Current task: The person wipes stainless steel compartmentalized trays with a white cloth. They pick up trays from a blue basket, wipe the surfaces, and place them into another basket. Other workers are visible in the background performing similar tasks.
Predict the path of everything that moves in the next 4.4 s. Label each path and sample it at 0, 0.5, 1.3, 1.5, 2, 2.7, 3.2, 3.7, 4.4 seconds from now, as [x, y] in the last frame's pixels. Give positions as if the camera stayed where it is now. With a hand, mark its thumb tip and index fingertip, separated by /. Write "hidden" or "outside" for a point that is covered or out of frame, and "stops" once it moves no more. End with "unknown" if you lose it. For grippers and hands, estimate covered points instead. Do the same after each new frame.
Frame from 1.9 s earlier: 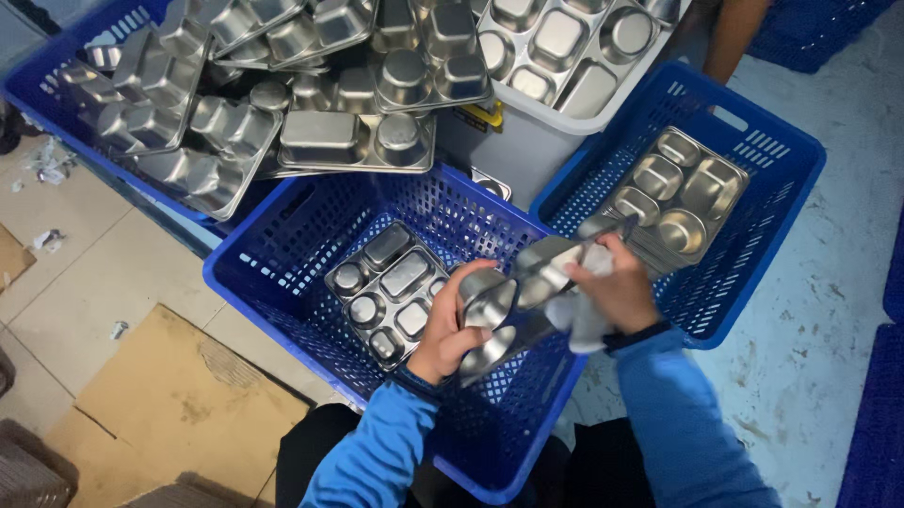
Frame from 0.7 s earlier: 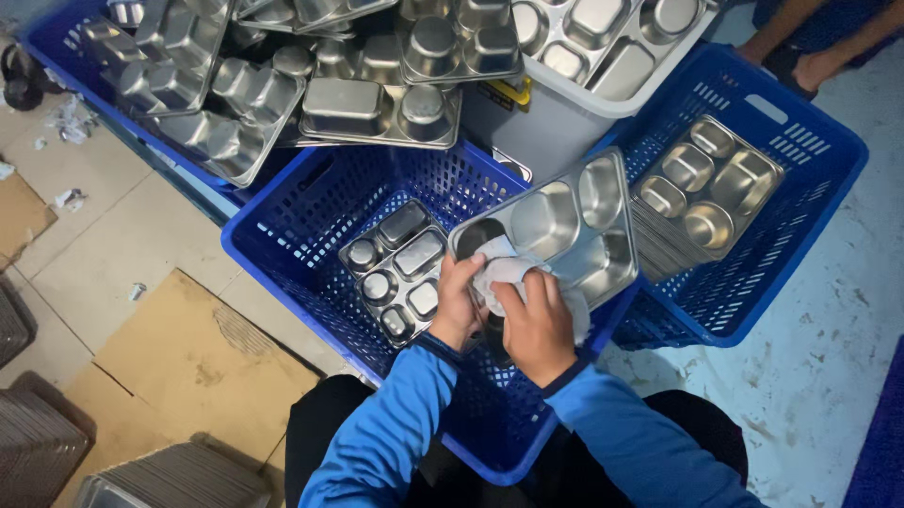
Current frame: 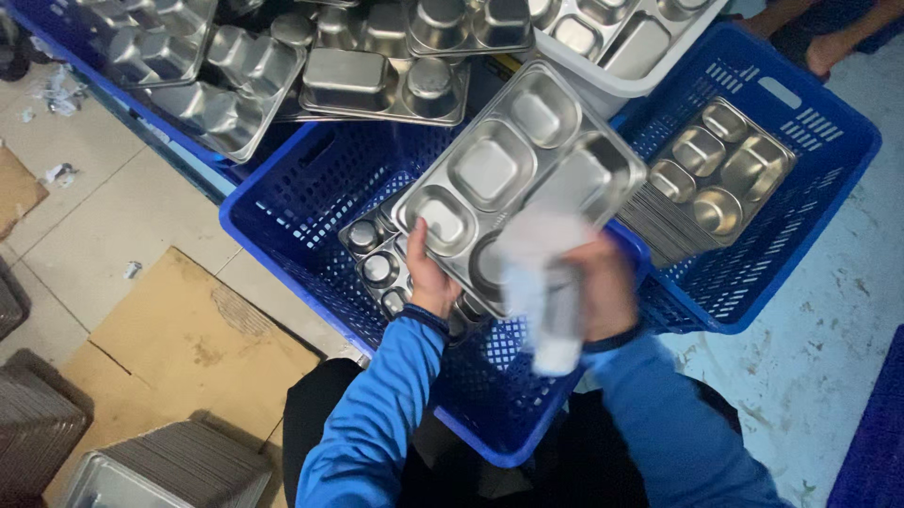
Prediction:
white cloth: [544, 282] [642, 282] [652, 235] [585, 222] [470, 235] [529, 223] [511, 250] [502, 254] [453, 254]
steel compartment tray: [516, 183] [668, 139] [709, 176] stops
steel compartment tray: [388, 258] [388, 258] [388, 258] [388, 258] [388, 258] [417, 267] [423, 273] [426, 235] [445, 269]
left hand: [417, 222]/[439, 206] [613, 190]/[591, 166] [632, 182]/[651, 184] [567, 188]/[572, 174] [451, 209]/[447, 211] [441, 248]/[418, 252] [406, 289]/[401, 302] [392, 260]/[394, 260] [435, 257]/[438, 246]
right hand: [574, 257]/[561, 238] [685, 242]/[685, 232] [670, 211]/[677, 181] [595, 207]/[608, 184] [488, 220]/[487, 205] [545, 212]/[534, 204] [520, 244]/[510, 241] [516, 246]/[506, 242] [456, 263]/[444, 241]

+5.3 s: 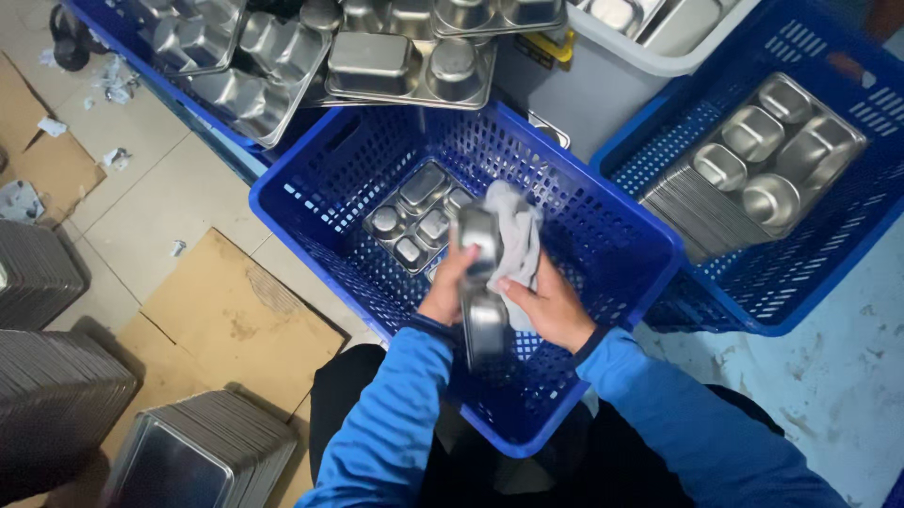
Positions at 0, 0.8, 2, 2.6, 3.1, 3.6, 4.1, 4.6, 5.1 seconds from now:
white cloth: [516, 247] [537, 239] [578, 250] [623, 243] [607, 235] [638, 249] [573, 277] [559, 296] [554, 319]
steel compartment tray: [480, 282] [488, 260] [503, 272] [562, 257] [551, 265] [515, 292] [443, 274] [502, 231] [499, 189]
left hand: [466, 250]/[476, 236] [441, 265]/[470, 253] [443, 288]/[478, 261] [515, 347]/[525, 278] [548, 389]/[574, 270] [409, 322]/[450, 268] [374, 289]/[385, 258] [499, 338]/[539, 293] [430, 260]/[448, 238]
right hand: [495, 292]/[512, 231] [540, 336]/[515, 287] [565, 273]/[560, 259] [656, 237]/[615, 225] [608, 254]/[587, 231] [630, 198]/[609, 201] [572, 257]/[557, 253] [545, 262]/[534, 250] [537, 274]/[540, 264]

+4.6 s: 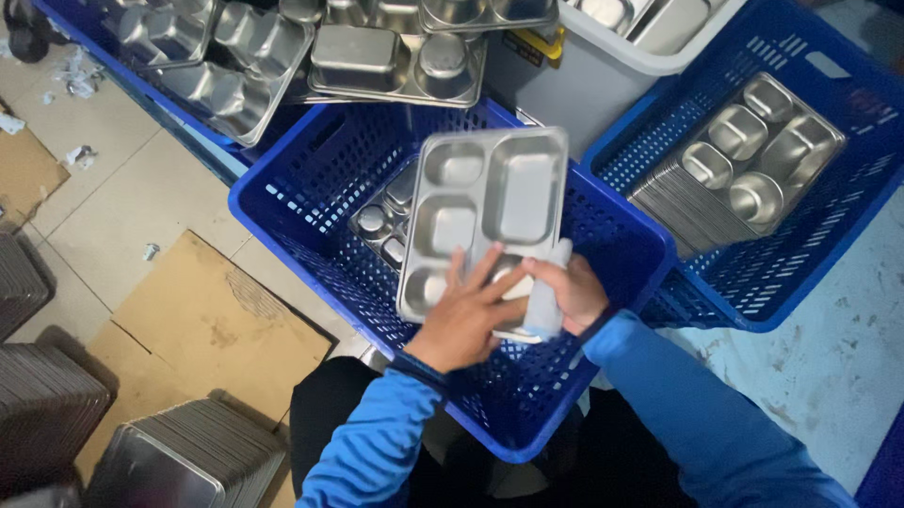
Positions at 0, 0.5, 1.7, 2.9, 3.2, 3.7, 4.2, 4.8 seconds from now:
white cloth: [547, 294] [541, 317] [587, 231] [584, 258] [545, 291] [572, 325] [686, 247] [795, 225]
steel compartment tray: [483, 230] [480, 188] [511, 229] [562, 282] [555, 271] [549, 239] [677, 124] [758, 157]
left hand: [488, 336]/[529, 291] [417, 259]/[434, 237] [434, 275]/[450, 254] [493, 319]/[499, 264] [494, 298]/[494, 257] [464, 267]/[489, 239] [615, 157]/[597, 133] [689, 187]/[656, 165]
right hand: [532, 260]/[521, 248] [524, 272]/[526, 262] [582, 261]/[589, 240] [566, 296]/[554, 266] [546, 304]/[540, 274] [586, 311]/[562, 290] [713, 221]/[718, 200] [821, 214]/[814, 201]

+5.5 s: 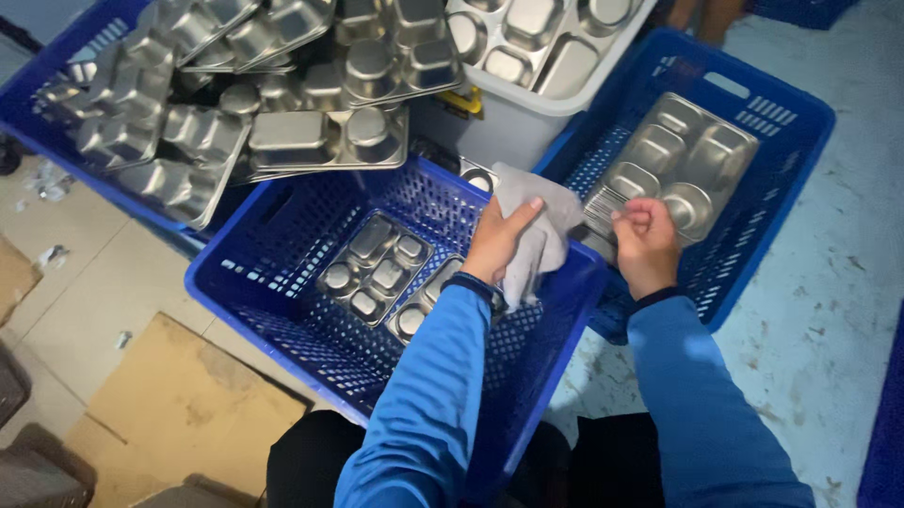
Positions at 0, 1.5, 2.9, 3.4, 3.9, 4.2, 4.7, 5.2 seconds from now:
white cloth: [534, 226] [490, 287] [447, 343] [437, 358] [486, 300] [488, 352] [526, 317] [540, 265]
steel compartment tray: [435, 303] [435, 313] [448, 310] [407, 282] [430, 293] [418, 285] [451, 312] [473, 312]
left hand: [536, 207]/[534, 191] [435, 348]/[419, 372] [434, 341]/[452, 308] [390, 299]/[415, 285] [388, 336]/[408, 301] [375, 345]/[398, 298] [386, 361]/[417, 311] [425, 389]/[453, 312]
right hand: [609, 220]/[613, 208] [497, 299]/[495, 289] [435, 367]/[446, 300] [433, 403]/[433, 352] [474, 359]/[459, 315] [477, 333]/[482, 290] [509, 281]/[522, 246] [582, 245]/[533, 221]

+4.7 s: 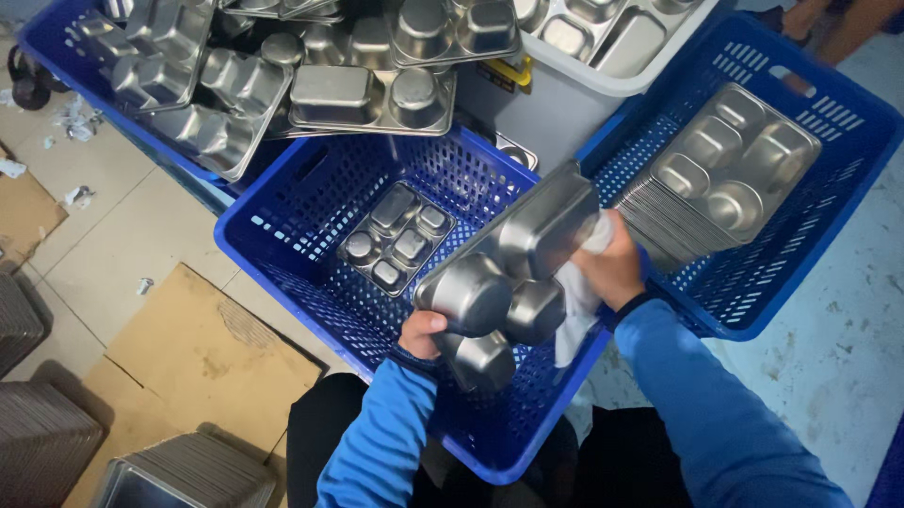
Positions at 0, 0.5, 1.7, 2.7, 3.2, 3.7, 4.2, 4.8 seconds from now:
white cloth: [581, 289] [613, 235] [586, 253] [569, 322] [516, 252] [485, 310] [514, 286] [503, 349]
steel compartment tray: [508, 275] [541, 277] [523, 245] [473, 230] [500, 256] [546, 275] [516, 287] [522, 262]
left hand: [434, 319]/[467, 270] [478, 353]/[510, 275] [507, 376]/[517, 265] [404, 266]/[427, 249] [482, 294]/[478, 251] [456, 293]/[485, 256] [447, 299]/[464, 260] [447, 292]/[460, 262]
right hand: [567, 250]/[587, 212] [670, 217]/[610, 186] [636, 209]/[590, 196] [544, 293]/[557, 254] [476, 356]/[465, 300] [507, 290]/[506, 254] [498, 303]/[491, 267] [494, 336]/[485, 317]

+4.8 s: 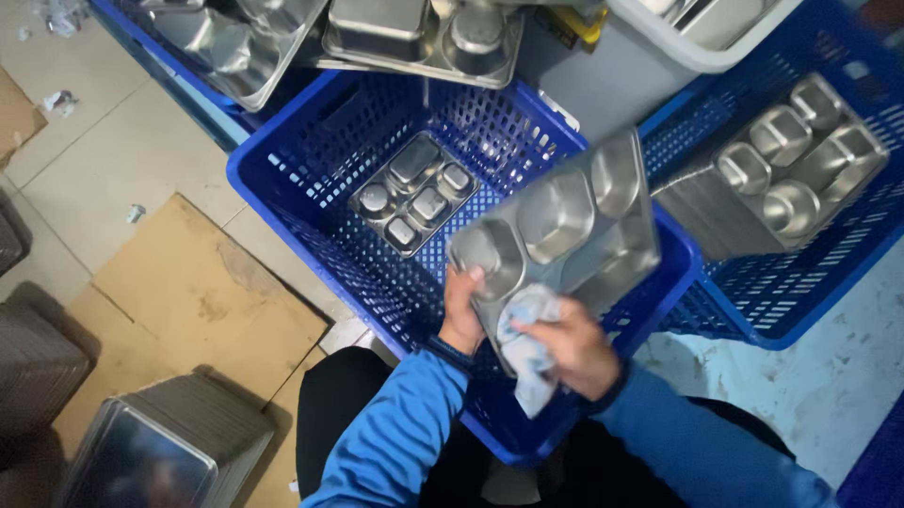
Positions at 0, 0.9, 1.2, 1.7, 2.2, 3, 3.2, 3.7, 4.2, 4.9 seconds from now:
white cloth: [530, 339] [595, 315] [671, 210] [661, 231] [662, 281] [806, 287] [818, 280] [799, 246] [742, 167] [463, 208]
steel compartment tray: [558, 247] [563, 257] [584, 266] [588, 270] [635, 260] [855, 162] [870, 139] [842, 132] [882, 124] hidden
left hand: [474, 273]/[486, 239] [470, 274]/[482, 246] [489, 293]/[502, 245] [492, 288]/[507, 238] [544, 282]/[542, 209] [758, 180]/[738, 150] [775, 180]/[725, 144] [747, 202]/[734, 173] [693, 166]/[682, 143] [438, 218]/[408, 207]
right hand: [521, 325]/[512, 303] [584, 299]/[580, 262] [630, 260]/[657, 209] [608, 262]/[628, 220] [640, 295]/[644, 260] [845, 255]/[834, 250] [872, 256]/[862, 245] [819, 235]/[820, 221] [750, 188]/[754, 170] [475, 217]/[479, 215]

